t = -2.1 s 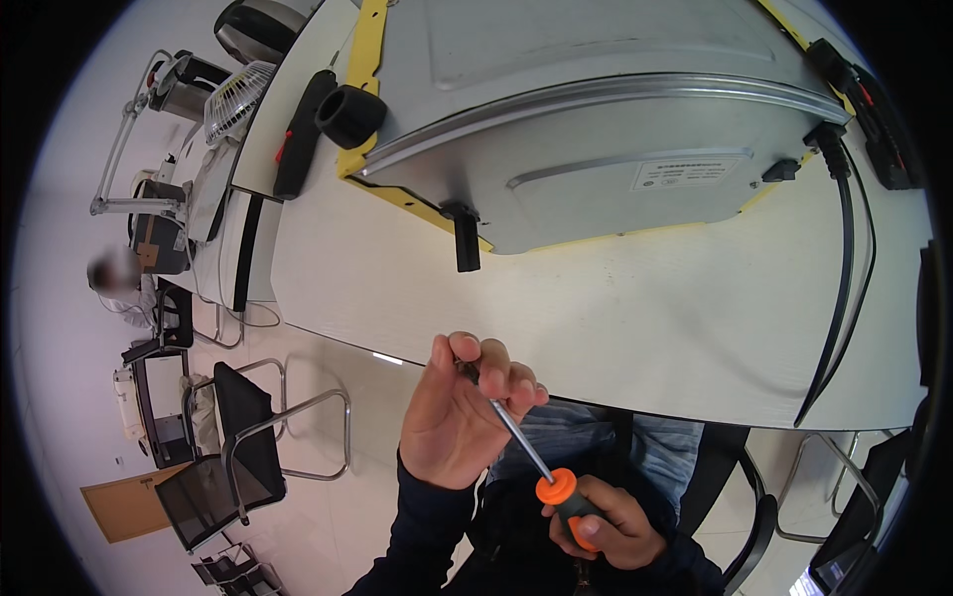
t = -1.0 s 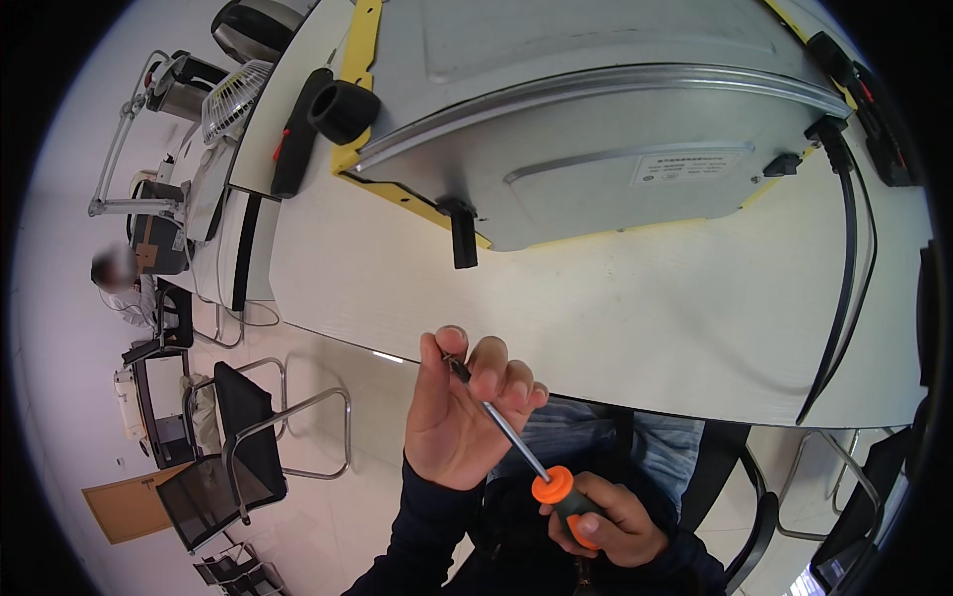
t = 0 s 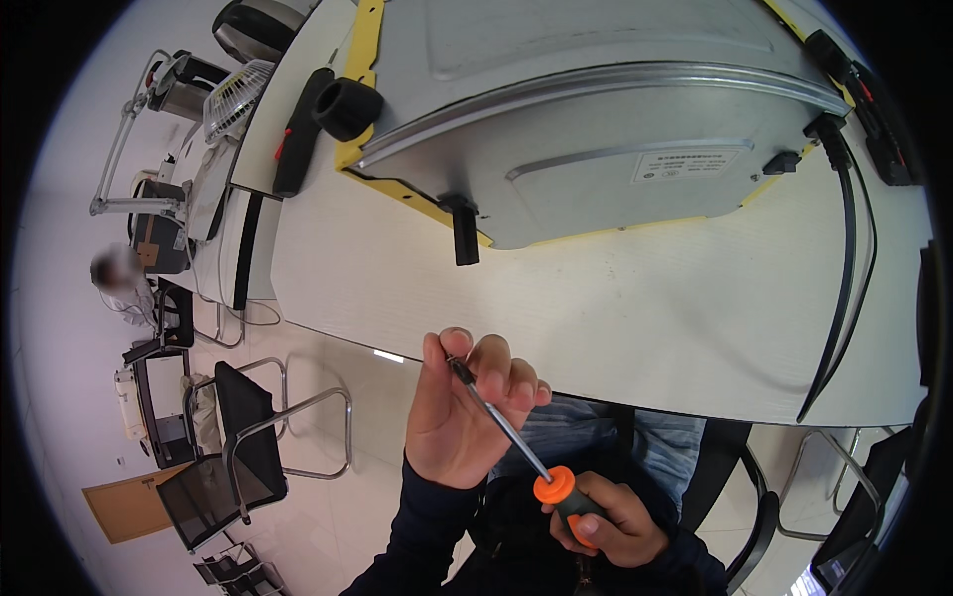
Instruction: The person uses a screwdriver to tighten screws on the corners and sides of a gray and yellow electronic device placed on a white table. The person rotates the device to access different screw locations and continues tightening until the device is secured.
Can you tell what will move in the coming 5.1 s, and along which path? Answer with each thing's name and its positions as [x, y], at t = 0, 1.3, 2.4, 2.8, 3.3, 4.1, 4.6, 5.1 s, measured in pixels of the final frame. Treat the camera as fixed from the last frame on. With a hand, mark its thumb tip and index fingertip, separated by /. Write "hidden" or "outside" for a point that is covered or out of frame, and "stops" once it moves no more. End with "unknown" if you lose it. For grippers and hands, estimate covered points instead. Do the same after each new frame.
orange and black screwdriver: [551, 481] [553, 482] [549, 483] [541, 433] [530, 402] [542, 411] [555, 427] [547, 424]
small metal screw: [448, 359] [451, 359] [446, 363] [459, 277] [460, 232] [476, 250] [479, 270] [462, 261]
left hand: [420, 343]/[450, 334] [422, 338]/[452, 334] [359, 353]/[447, 282] [361, 537]/[247, 421] [378, 506]/[266, 416] [382, 167]/[322, 83] [367, 177]/[339, 94] [355, 194]/[325, 93]
right hand: [583, 518]/[547, 503] [585, 519]/[548, 504] [571, 520]/[545, 495] [566, 480]/[539, 463] [555, 456]/[525, 442] [561, 461]/[534, 451] [576, 476]/[554, 465] [569, 478]/[550, 463]

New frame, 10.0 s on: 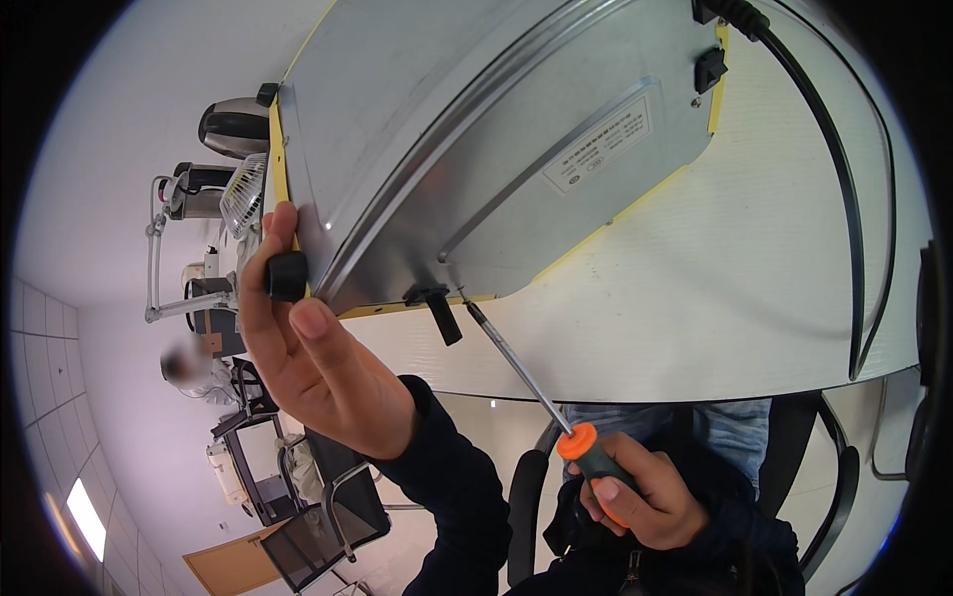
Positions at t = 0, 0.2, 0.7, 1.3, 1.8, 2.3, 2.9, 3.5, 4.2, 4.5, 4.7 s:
orange and black screwdriver: [573, 437] [573, 437] [583, 444] [576, 443] [572, 436] [557, 446] [580, 437] [630, 443] [664, 445] [683, 433] [692, 441]
gray and yellow electronic device: [472, 119] [472, 120] [475, 119] [496, 128] stops
small metal screw: [463, 297] [463, 297] [464, 294] [470, 299] [471, 297] [466, 293] [499, 326] hidden hidden hidden hidden
left hand: [291, 312]/[265, 233] [288, 313]/[264, 232] [293, 316]/[261, 231] [566, 491]/[613, 444] [581, 475]/[608, 446] [562, 491]/[600, 484] [496, 433]/[559, 387] [523, 330]/[510, 336] [551, 315]/[515, 348] [537, 311]/[508, 350] [525, 314]/[491, 328]
right hand: [600, 483]/[579, 471] [598, 484]/[577, 471] [633, 453]/[577, 512] [622, 447]/[579, 511] [592, 533]/[606, 457] [596, 537]/[576, 532] [608, 526]/[588, 491] [635, 529]/[621, 481] [633, 520]/[627, 475] [641, 497]/[634, 464] [662, 493]/[666, 473]

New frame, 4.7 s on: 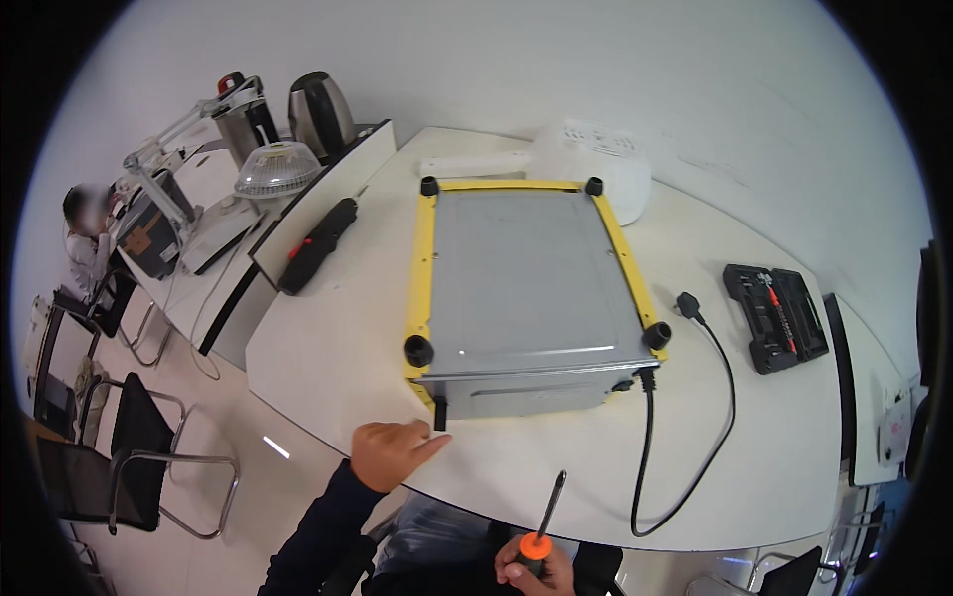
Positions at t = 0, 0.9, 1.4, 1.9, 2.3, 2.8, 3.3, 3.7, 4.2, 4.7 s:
orange and black screwdriver: [538, 541] [680, 366] [712, 416] [741, 562] [515, 589] [484, 582] [486, 579] outside [481, 594] [486, 592]
gray and yellow electronic device: [529, 302] [551, 316] [604, 319] [604, 330] stops
left hand: [441, 438]/[416, 434] [465, 424]/[434, 409] [508, 398]/[486, 361] [475, 441]/[475, 418] outside outside outside [392, 434]/[412, 482] [394, 449]/[427, 496] [410, 462]/[430, 501]
right hand: [515, 565]/[515, 558] [644, 403]/[647, 378] [671, 445]/[683, 404] [742, 568]/[726, 530] outside/[512, 573] [474, 594]/[470, 567] [475, 591]/[473, 564] outside/[467, 584] outside/[472, 580] outside/[470, 579]

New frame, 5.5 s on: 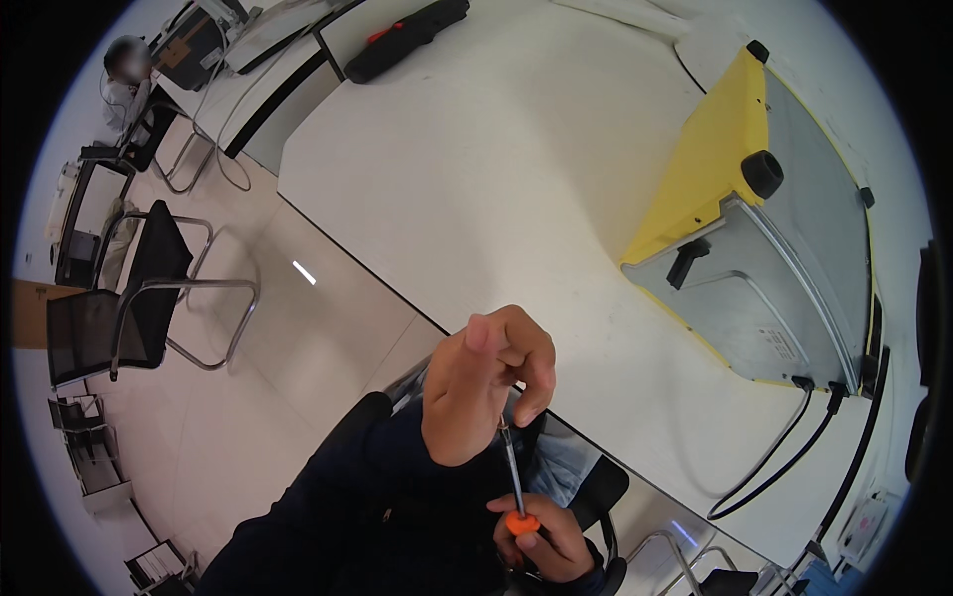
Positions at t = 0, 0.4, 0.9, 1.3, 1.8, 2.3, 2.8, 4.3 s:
orange and black screwdriver: [521, 517] [602, 468] [596, 411] [596, 409] [600, 406] [567, 399] [556, 393] [559, 382]
small metal screw: hidden [662, 332] [653, 262] [656, 259] [660, 259] [658, 256] [656, 251] [661, 238]
left hand: [458, 315]/[543, 378] [585, 384]/[590, 339] [584, 400]/[611, 334] [584, 399]/[611, 335] [586, 399]/[611, 333] [483, 460]/[507, 409] [466, 489]/[502, 493] [481, 468]/[507, 417]
right hand: [518, 530]/[494, 498] [605, 485]/[577, 456] [610, 428]/[566, 403] [607, 424]/[570, 395] [611, 421]/[575, 393] [607, 419]/[562, 380] [606, 411]/[552, 368] [563, 425]/[532, 399]

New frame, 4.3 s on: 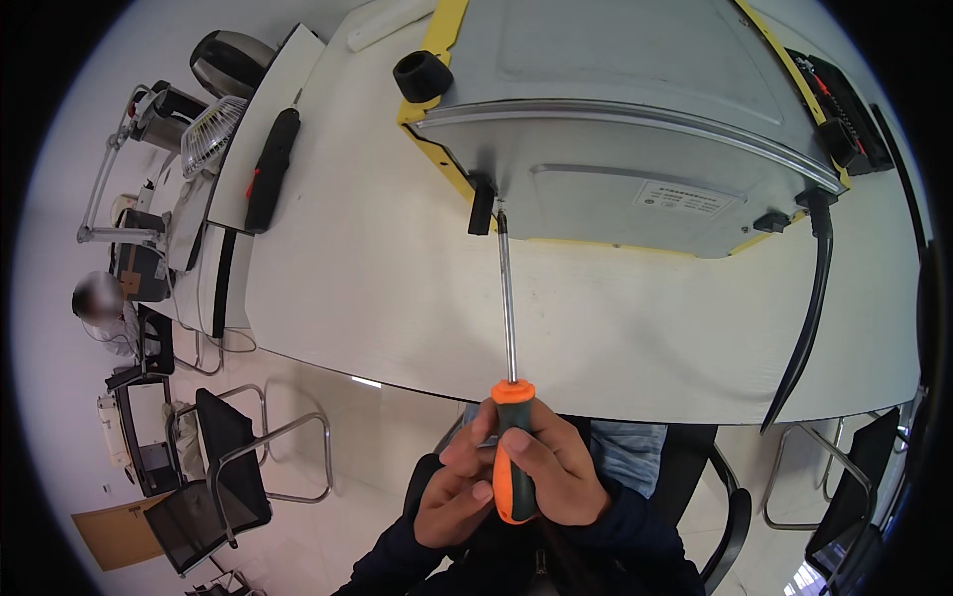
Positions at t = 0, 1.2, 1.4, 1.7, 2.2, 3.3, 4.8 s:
orange and black screwdriver: [512, 387] [498, 388] [502, 386] [501, 383] [498, 378] [499, 382] [491, 379]
left hand: [483, 493]/[504, 435] [467, 494]/[496, 421] [483, 497]/[490, 422] [475, 486]/[491, 430] [493, 491]/[480, 443] [470, 486]/[491, 432] [470, 482]/[481, 421]
right hand: [509, 433]/[474, 421] [491, 457]/[467, 406] [484, 465]/[476, 409] [481, 449]/[467, 412] [488, 436]/[457, 398] [483, 415]/[450, 403] [480, 406]/[441, 395]

